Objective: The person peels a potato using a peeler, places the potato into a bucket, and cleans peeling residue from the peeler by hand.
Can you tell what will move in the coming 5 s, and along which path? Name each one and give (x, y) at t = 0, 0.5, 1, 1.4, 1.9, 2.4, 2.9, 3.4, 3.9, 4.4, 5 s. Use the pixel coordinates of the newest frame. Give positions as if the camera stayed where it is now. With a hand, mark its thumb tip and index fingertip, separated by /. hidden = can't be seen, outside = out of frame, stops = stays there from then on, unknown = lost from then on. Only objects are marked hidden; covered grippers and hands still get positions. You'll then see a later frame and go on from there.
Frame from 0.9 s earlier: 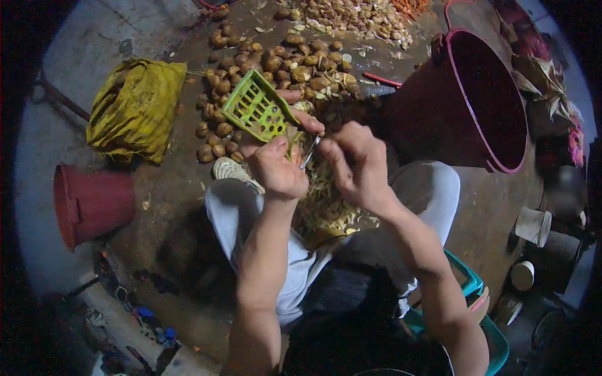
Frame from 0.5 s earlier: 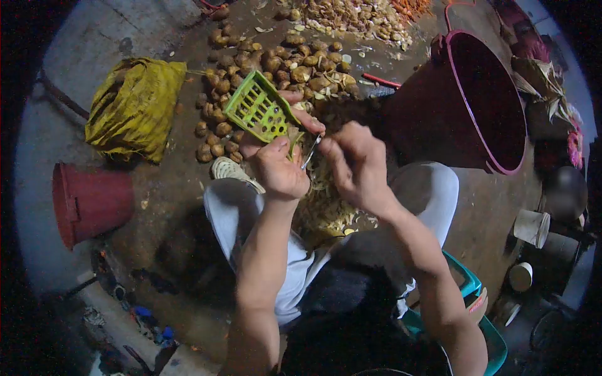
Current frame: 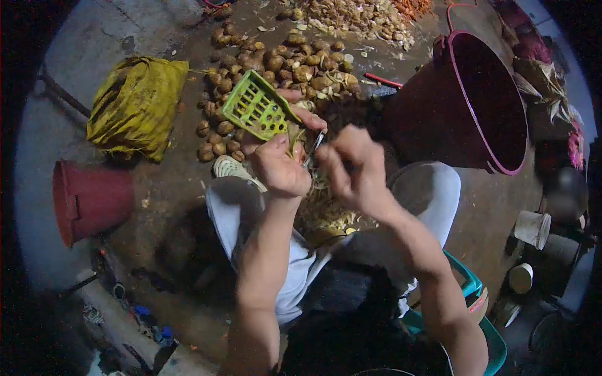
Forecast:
green plastic peeler with grater: (266, 114) (267, 113) (257, 128) (266, 115) (266, 118) (268, 120) (266, 120) (263, 110) (269, 108) (277, 111) (275, 111)
left hand: (278, 137)/(292, 98) (280, 136)/(291, 97) (249, 108)/(259, 81) (253, 119)/(282, 81) (253, 123)/(282, 90) (253, 124)/(281, 95) (257, 122)/(281, 93) (251, 112)/(274, 73) (266, 123)/(290, 84) (277, 131)/(287, 91) (281, 132)/(286, 92)
right hand: (323, 154)/(329, 156) (330, 144)/(337, 146) (338, 132)/(340, 137) (334, 135)/(337, 137) (325, 146)/(332, 148) (321, 149)/(325, 149) (315, 159)/(322, 158) (334, 133)/(336, 138) (334, 134)/(337, 137) (330, 141)/(335, 143) (329, 142)/(336, 144)

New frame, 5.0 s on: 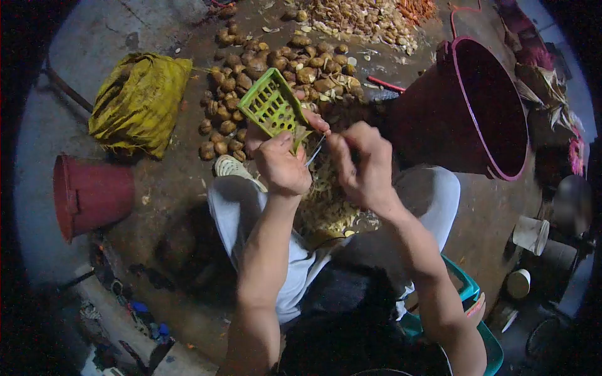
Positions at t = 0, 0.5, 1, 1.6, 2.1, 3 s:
green plastic peeler with grater: (279, 112) (276, 112) (233, 110) (300, 127) (375, 139) (369, 135)
small knife with yellow-green handle: hidden hidden (414, 151) (400, 111) (425, 124) (419, 124)
left hand: (285, 132)/(291, 93) (277, 134)/(288, 93) (224, 118)/(249, 85) (300, 137)/(321, 130) (347, 157)/(349, 151) (342, 147)/(340, 152)
right hand: (331, 143)/(339, 146) (318, 162)/(324, 164) (402, 109)/(402, 113) (395, 136)/(400, 115) (401, 128)/(399, 113) (397, 128)/(394, 119)

